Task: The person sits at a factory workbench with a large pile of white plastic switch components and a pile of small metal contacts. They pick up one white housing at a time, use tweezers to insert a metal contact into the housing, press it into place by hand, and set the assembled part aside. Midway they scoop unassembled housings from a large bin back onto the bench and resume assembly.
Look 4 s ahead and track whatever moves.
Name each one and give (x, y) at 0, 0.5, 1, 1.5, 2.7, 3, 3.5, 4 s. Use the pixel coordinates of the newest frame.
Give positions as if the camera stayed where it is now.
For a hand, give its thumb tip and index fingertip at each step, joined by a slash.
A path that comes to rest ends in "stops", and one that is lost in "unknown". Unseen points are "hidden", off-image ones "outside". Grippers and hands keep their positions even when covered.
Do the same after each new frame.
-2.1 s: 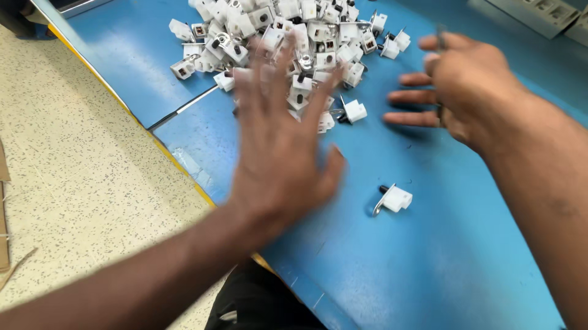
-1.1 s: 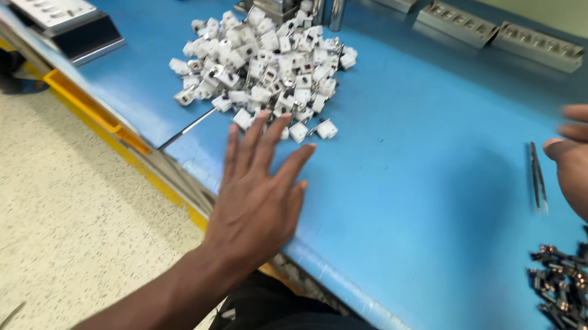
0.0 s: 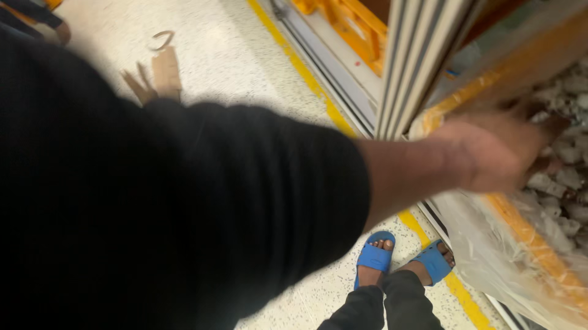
handful of white switch housings: hidden hidden hidden hidden outside (577, 175) outside (587, 172)
left hand: (550, 165)/(567, 118) (550, 191)/(572, 125) (549, 200)/(564, 136) (586, 216)/(575, 145) outside outside/(566, 161) outside/(586, 156) outside

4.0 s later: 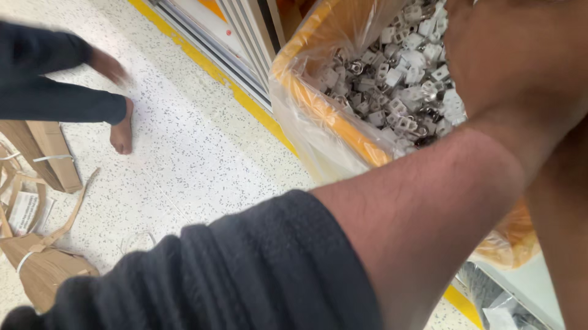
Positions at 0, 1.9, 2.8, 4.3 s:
handful of white switch housings: (455, 101) outside hidden hidden

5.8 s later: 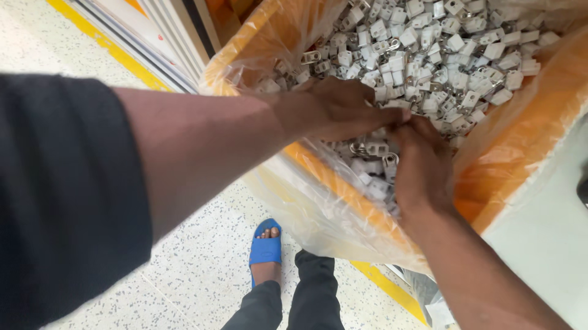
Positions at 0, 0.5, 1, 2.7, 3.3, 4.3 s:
handful of white switch housings: (381, 138) (436, 62) hidden hidden hidden hidden
left hand: (408, 113)/(368, 118) (449, 45)/(393, 36) unknown
right hand: (396, 124)/(382, 118) (479, 64)/(438, 55) (508, 29)/(488, 29) unknown

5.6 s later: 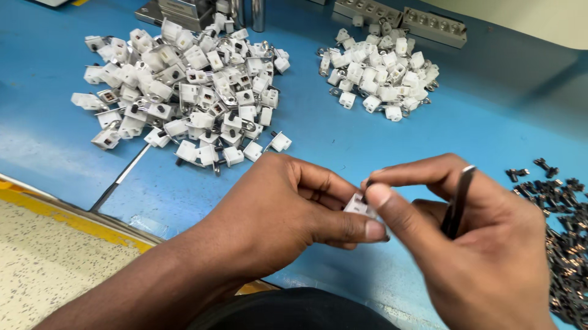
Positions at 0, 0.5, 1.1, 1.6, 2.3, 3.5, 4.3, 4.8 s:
metal tweezers: (458, 202) (551, 170) (587, 153) (401, 94) (492, 226) (500, 227) (478, 123) (407, 109)
white switch housing: (361, 207) (405, 215) (417, 213) (272, 171) (284, 160) stops
white switch housing: hidden hidden hidden (394, 112) (362, 239) (398, 216) (347, 193) (255, 126)
small black contact piece: (367, 191) (407, 211) (418, 209) hidden hidden hidden hidden hidden
left hand: (375, 229)/(366, 223) (420, 248)/(403, 231) (442, 241)/(413, 239) (282, 186)/(273, 165) (387, 254)/(363, 253) (424, 232)/(412, 217) (348, 213)/(343, 203) (282, 130)/(280, 86)
right hand: (386, 193)/(385, 181) (477, 179)/(456, 172) (480, 163)/(474, 153) (387, 118)/(407, 106) (452, 244)/(453, 242) (433, 215)/(422, 200) (465, 122)/(451, 112) (400, 128)/(408, 118)

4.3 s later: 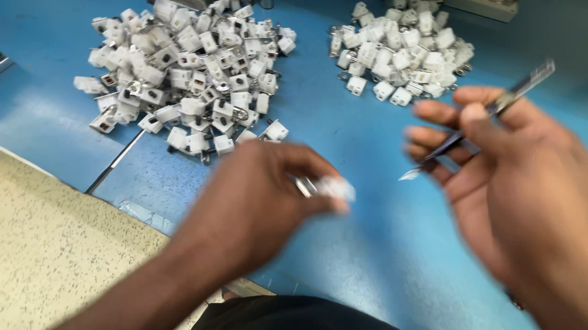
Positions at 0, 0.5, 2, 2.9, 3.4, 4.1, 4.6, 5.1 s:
metal tweezers: (482, 117) (423, 100) (564, 150) (550, 142) (443, 80) (532, 239) outside (541, 167)
white switch housing: (333, 189) (239, 111) hidden hidden hidden hidden hidden hidden
white switch housing: (401, 96) (411, 106) (414, 200) (404, 211) (286, 139) hidden hidden hidden
white switch housing: hidden hidden (419, 99) (413, 91) (411, 88) (374, 226) (443, 186) (396, 200)
small black contact piece: hidden hidden (456, 181) (414, 213) hidden hidden hidden hidden
small black contact piece: hidden hidden hidden hidden hidden hidden (491, 170) (408, 195)
left hand: (333, 209)/(332, 197) (268, 116)/(266, 68) (443, 245)/(412, 218) (436, 257)/(401, 234) (289, 155)/(286, 145) (392, 258)/(367, 249) (458, 215)/(430, 198) (422, 228)/(398, 207)
right hand: (481, 113)/(467, 101) (414, 116)/(426, 105) (475, 178)/(466, 168) (516, 140)/(489, 134) (412, 88)/(410, 85) (470, 241)/(482, 233) (495, 185)/(497, 172) (523, 149)/(484, 134)

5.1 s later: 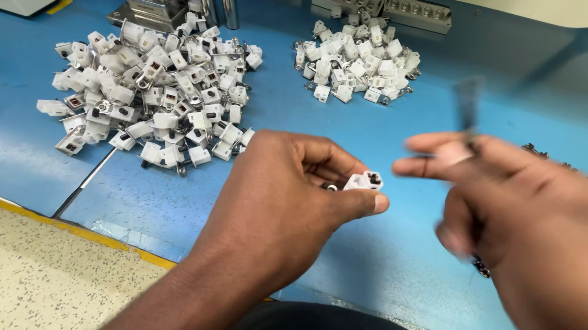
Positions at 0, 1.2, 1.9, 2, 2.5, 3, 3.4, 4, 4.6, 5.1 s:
metal tweezers: (470, 138) (431, 90) (423, 203) (491, 215) (473, 234) (455, 149) (458, 117) (403, 105) (322, 125) (529, 244)
white switch housing: (364, 182) (287, 142) (275, 118) stops
white switch housing: (344, 93) (344, 93) (339, 219) (343, 237) (346, 236) (370, 195) (350, 181) (349, 199) (254, 115) (254, 115)
white switch housing: (322, 93) (322, 93) (322, 93) (322, 93) (322, 93) (322, 93) (322, 93) (322, 93) (293, 132) (368, 252)
small black contact piece: (374, 179) hidden (264, 111) (264, 111) (264, 111) (264, 111) (264, 111) (264, 111) hidden hidden
small black contact piece: hidden hidden hidden hidden (455, 245) (384, 184) (358, 175) hidden hidden hidden
left hand: (388, 204)/(368, 192) (305, 144)/(305, 130) (359, 235)/(348, 233) (363, 257)/(352, 248) (378, 264)/(361, 247) (387, 221)/(358, 215) (378, 203)/(358, 189) (368, 207)/(351, 195) (302, 168)/(301, 140) (391, 273)/(350, 270)
right hand: (454, 124)/(427, 118) (404, 97)/(397, 90) (410, 234)/(408, 223) (460, 235)/(464, 223) (462, 260)/(475, 247) (401, 173)/(413, 169) (442, 121)/(421, 127) (381, 116)/(363, 118) (317, 148)/(332, 173) (485, 261)/(499, 250)

